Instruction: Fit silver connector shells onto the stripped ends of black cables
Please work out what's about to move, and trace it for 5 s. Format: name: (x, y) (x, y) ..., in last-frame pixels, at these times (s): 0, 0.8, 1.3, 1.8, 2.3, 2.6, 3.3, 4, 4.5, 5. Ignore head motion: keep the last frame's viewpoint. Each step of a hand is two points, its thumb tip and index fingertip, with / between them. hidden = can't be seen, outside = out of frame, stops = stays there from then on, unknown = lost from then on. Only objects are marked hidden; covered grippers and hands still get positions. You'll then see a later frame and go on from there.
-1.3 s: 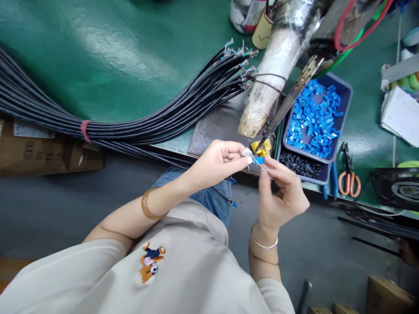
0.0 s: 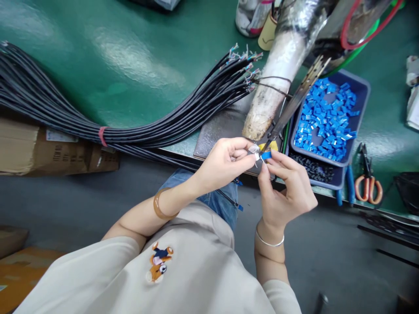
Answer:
black cable with stripped end: hidden hidden hidden hidden (208, 174) (238, 184) (237, 171) (205, 173) (210, 182) (230, 167)
small blue connector: (266, 156) (238, 183) (235, 186) (235, 186) (235, 186) hidden hidden hidden hidden hidden
thin silver solder wire: (263, 160) (294, 178) (309, 144) (319, 123) (321, 125) (323, 138) (268, 157) (311, 148) (319, 160) (323, 129)
left hand: (260, 158)/(255, 162) (236, 177)/(236, 179) (212, 119)/(216, 116) (205, 120)/(211, 115) (216, 178)/(204, 183) (253, 197)/(252, 197) (255, 176)/(247, 185) (251, 188)/(246, 191) (224, 178)/(224, 180) (252, 171)/(244, 171)
right hand: (262, 168)/(264, 167) (336, 186)/(349, 186) unknown

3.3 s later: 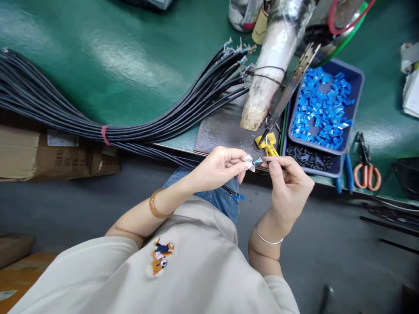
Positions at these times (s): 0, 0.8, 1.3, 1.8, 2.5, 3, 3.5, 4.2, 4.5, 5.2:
black cable with stripped end: (237, 162) (206, 167) (211, 173) (230, 158) (233, 162) (234, 161) (233, 166) (232, 165) (234, 167) (239, 170)
thin silver solder wire: (266, 147) (308, 136) (317, 150) (320, 118) hidden hidden hidden hidden hidden hidden
left hand: (255, 166)/(247, 175) (251, 179)/(247, 183) (225, 168)/(224, 171) (251, 160)/(243, 162) (257, 169)/(250, 167) (253, 168)/(249, 160) (255, 167)/(251, 169) (253, 163)/(248, 166) (252, 167)/(248, 170) (249, 172)/(247, 176)
right hand: (271, 161)/(265, 160) (329, 170)/(326, 169) (315, 160)/(321, 160) (312, 164)/(318, 163) (264, 168)/(264, 158) (257, 168)/(254, 162) (263, 169)/(261, 162) (260, 172)/(257, 163) (263, 171)/(261, 161) (258, 171)/(257, 172)

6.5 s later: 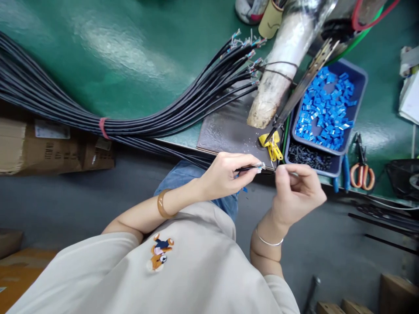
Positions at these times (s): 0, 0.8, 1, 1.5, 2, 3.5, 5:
black cable with stripped end: (241, 169) (237, 165) (237, 166) (238, 169) (236, 161) (244, 182) (241, 159)
thin silver solder wire: (272, 161) hidden hidden hidden (282, 170) (322, 120) (272, 148)
left hand: (256, 171)/(261, 171) (259, 167)/(255, 169) (258, 167)/(255, 170) (253, 172)/(255, 169) (257, 168)/(255, 165) (253, 186)/(251, 190) (258, 164)/(254, 166)
right hand: (277, 165)/(278, 168) (263, 166)/(267, 162) (263, 166)/(267, 162) (261, 170)/(261, 165) (296, 171)/(295, 163) (327, 172)/(337, 172) (272, 167)/(276, 165)

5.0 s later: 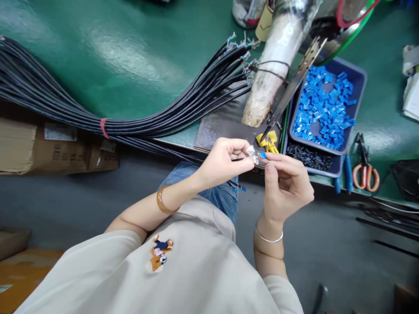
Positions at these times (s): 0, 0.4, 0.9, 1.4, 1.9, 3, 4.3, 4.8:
black cable with stripped end: (237, 158) (236, 156) (236, 151) (237, 148) (239, 143) (238, 143) (235, 152) (238, 150)
small blue connector: (263, 155) (259, 158) (261, 149) (262, 147) (262, 143) (265, 142) (261, 149) (259, 150)
thin silver solder wire: (267, 147) (266, 152) (264, 157) (263, 154) (264, 150) (261, 147) (264, 148) hidden
left hand: (254, 163)/(249, 165) (254, 159)/(249, 163) (254, 156)/(251, 160) (256, 153)/(254, 157) (255, 147)/(254, 151) (255, 144)/(251, 149) (254, 154)/(253, 153) (252, 151)/(250, 157)
right hand: (268, 165)/(271, 163) (266, 167)/(267, 167) (262, 162)/(265, 166) (263, 159)/(265, 163) (263, 157)/(265, 161) (262, 155)/(264, 157) (264, 156)/(263, 154) (262, 157)/(261, 158)

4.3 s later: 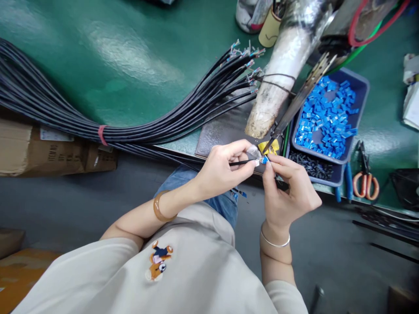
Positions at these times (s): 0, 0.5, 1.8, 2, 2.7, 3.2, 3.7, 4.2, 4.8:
black cable with stripped end: (237, 162) (240, 160) (242, 157) (242, 156) (237, 174) (236, 202) (232, 211) (235, 175) (237, 172)
small blue connector: (264, 160) (262, 161) (265, 155) (266, 155) (263, 185) (252, 215) (240, 221) (264, 173) (264, 166)
thin silver solder wire: (267, 159) hidden hidden hidden (277, 170) (286, 175) (283, 175) hidden hidden
left hand: (257, 165)/(255, 163) (254, 162)/(253, 167) (260, 155)/(257, 162) (260, 155)/(257, 161) (251, 182)/(251, 183) (231, 218)/(233, 228) (229, 207)/(229, 221) (251, 182)/(246, 183) (253, 175)/(248, 177)
right hand: (267, 167)/(266, 166) (265, 167)/(265, 169) (266, 163)/(266, 166) (265, 164)/(267, 165) (286, 176)/(292, 177) (298, 191)/(308, 194) (299, 192)/(307, 197) (269, 175)/(273, 175) (261, 174)/(263, 173)

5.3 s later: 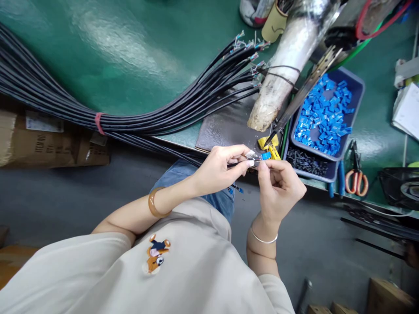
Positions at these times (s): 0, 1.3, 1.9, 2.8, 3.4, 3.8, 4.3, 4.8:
black cable with stripped end: (234, 164) (240, 155) (240, 151) (235, 160) (234, 161) (239, 154) (241, 149) (240, 150)
small blue connector: (266, 156) (266, 153) (267, 150) (265, 157) (266, 159) (267, 152) (269, 145) (268, 147)
left hand: (253, 164)/(252, 167) (261, 154)/(257, 158) (261, 152)/(256, 157) (254, 161)/(246, 164) (259, 163)/(257, 164) (261, 154)/(254, 160) (262, 147)/(258, 151) (262, 149)/(258, 153)
right hand: (260, 165)/(259, 166) (264, 164)/(268, 164) (263, 162)/(266, 162) (259, 168)/(261, 155) (293, 172)/(298, 167) (265, 167)/(269, 167) (265, 163)/(269, 164) (264, 164)/(267, 163)

